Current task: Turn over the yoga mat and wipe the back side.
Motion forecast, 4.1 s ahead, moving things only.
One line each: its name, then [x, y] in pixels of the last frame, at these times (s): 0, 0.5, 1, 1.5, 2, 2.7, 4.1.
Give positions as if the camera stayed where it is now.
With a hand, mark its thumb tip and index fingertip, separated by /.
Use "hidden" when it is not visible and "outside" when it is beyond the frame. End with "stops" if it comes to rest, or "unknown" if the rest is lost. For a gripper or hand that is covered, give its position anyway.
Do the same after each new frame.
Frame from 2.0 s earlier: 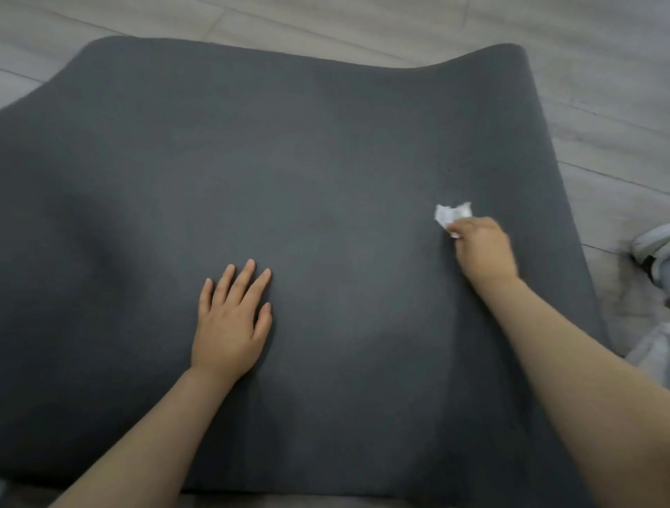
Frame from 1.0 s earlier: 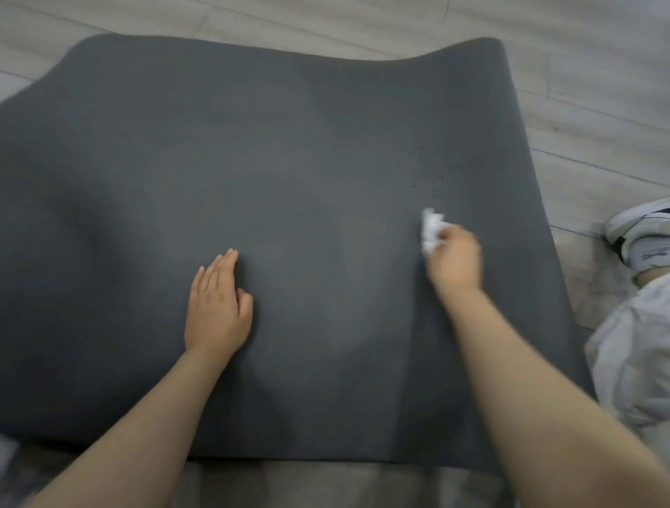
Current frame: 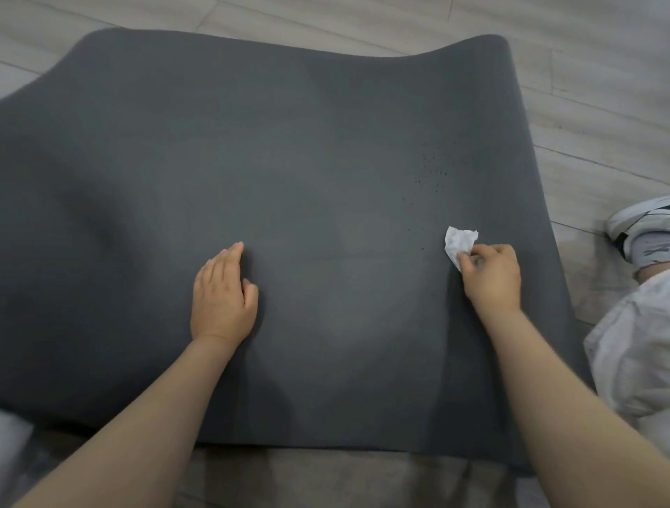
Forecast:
white wet wipe: [460, 244] [388, 252] [217, 304] [447, 279] [458, 294] [435, 305] [417, 345]
left hand: [241, 282]/[235, 249] [231, 282]/[229, 247] [199, 284]/[209, 255] [227, 289]/[220, 262] [228, 288]/[224, 262] [227, 289]/[224, 264] [240, 304]/[225, 274]
right hand: [466, 257]/[470, 258] [409, 263]/[409, 274] [228, 315]/[226, 307] [445, 300]/[441, 290] [469, 319]/[460, 308] [445, 323]/[443, 312] [426, 366]/[420, 352]

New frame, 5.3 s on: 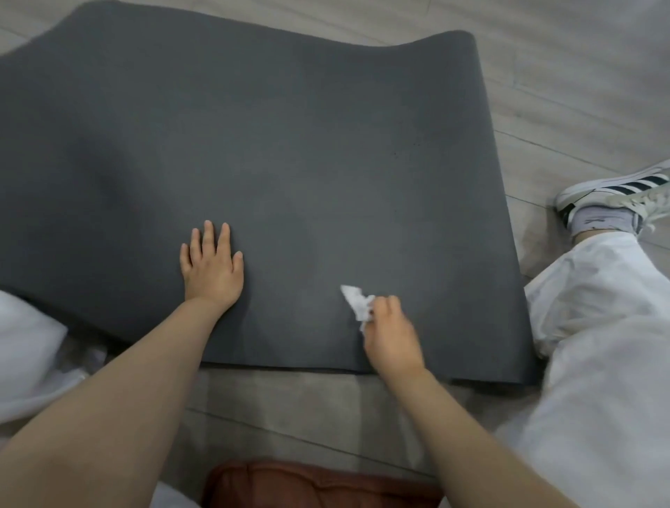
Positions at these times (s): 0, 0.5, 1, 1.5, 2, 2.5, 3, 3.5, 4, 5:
white wet wipe: [358, 303] [480, 325] [252, 344] [475, 340] [284, 366] [296, 159] [299, 200] [355, 342] [408, 372] [426, 167]
left hand: [236, 251]/[220, 225] [236, 253]/[221, 227] [235, 253]/[220, 227] [234, 253]/[220, 227] [228, 254]/[220, 229] [227, 252]/[219, 229] [226, 256]/[220, 229] [279, 259]/[279, 236] [317, 257]/[312, 236] [336, 257]/[335, 233]
right hand: [375, 318]/[378, 307] [497, 326]/[505, 324] [278, 351]/[276, 343] [485, 356]/[492, 349] [303, 362]/[303, 359] [315, 168]/[313, 157] [314, 199]/[315, 195] [363, 329]/[362, 327] [409, 355]/[410, 349] [440, 169]/[442, 161]

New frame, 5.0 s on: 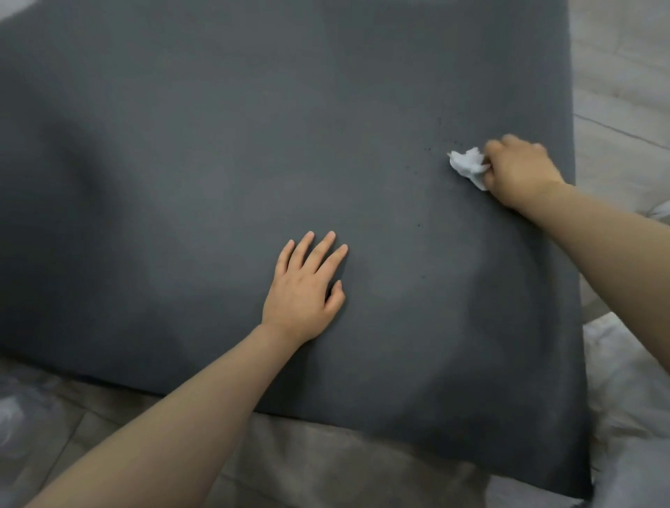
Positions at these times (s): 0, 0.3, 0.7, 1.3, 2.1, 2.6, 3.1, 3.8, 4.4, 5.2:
dark gray yoga mat: [277, 199] [277, 199] [277, 199] [277, 199] [277, 199] [277, 199] [277, 199] [277, 199] [277, 199] [294, 195]
white wet wipe: [470, 167] [494, 471] [499, 180] [521, 195] [525, 339] [557, 188] [540, 326] [520, 449] [263, 265] outside
left hand: [335, 280]/[339, 248] [334, 280]/[338, 248] [335, 280]/[339, 248] [335, 282]/[338, 248] [335, 281]/[337, 249] [335, 281]/[338, 249] [333, 286]/[335, 253] [303, 347]/[311, 304] [96, 265]/[85, 218] outside
right hand: [489, 171]/[494, 160] [501, 455]/[507, 448] [511, 192]/[527, 181] [551, 193]/[552, 181] [543, 337]/[540, 326] [573, 206]/[569, 200] [557, 340]/[554, 335] [555, 450]/[552, 436] [312, 253]/[298, 271] [20, 251]/outside

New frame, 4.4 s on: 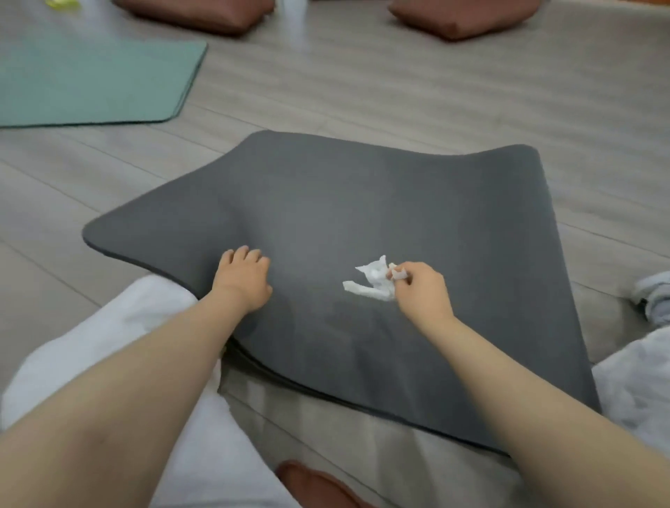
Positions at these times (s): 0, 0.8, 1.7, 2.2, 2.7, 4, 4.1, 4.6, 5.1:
dark gray yoga mat: [361, 267] [366, 257] [375, 278] [427, 287] [507, 289] [520, 271] [501, 265] [474, 266] [541, 281]
white wet wipe: [374, 280] [230, 275] [322, 256] [603, 277] hidden hidden hidden outside outside
left hand: [269, 282]/[264, 258] [149, 225]/[111, 217] [322, 235]/[336, 225] [421, 287]/[380, 261] [555, 293]/[506, 260] [628, 291]/[622, 282] [595, 274]/[582, 265] [496, 278]/[479, 265] [583, 293]/[566, 284]
right hand: [402, 273]/[392, 284] [254, 264]/[233, 259] [319, 206]/[322, 220] [611, 241]/[603, 247] outside outside outside [650, 361]/[620, 373] outside

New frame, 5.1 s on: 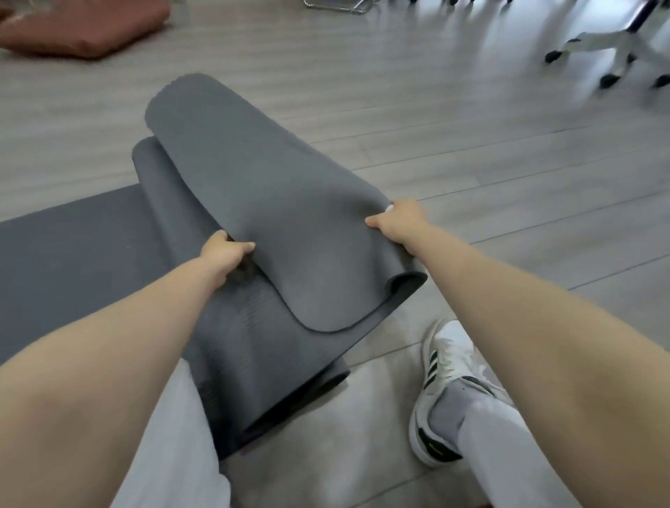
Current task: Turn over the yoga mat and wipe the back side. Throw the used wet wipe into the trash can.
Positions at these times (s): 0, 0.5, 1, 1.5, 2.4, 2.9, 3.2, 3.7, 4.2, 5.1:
dark gray yoga mat: [209, 262] [354, 241] [460, 228] [502, 226] [557, 189] [590, 206] stops
white wet wipe: [389, 208] [602, 154] outside [652, 283] [636, 218] outside outside outside outside hidden
left hand: [254, 247]/[245, 246] [388, 199]/[366, 185] [497, 272]/[488, 251] [552, 271]/[532, 250] [537, 277]/[527, 255] [536, 276]/[524, 255] [535, 275]/[518, 257] [648, 276]/[627, 260] outside unknown
right hand: [366, 219]/[382, 218] [594, 169]/[602, 167] [659, 209]/outside [634, 276]/[647, 287] [588, 223]/[583, 223] outside [668, 288]/outside outside outside unknown

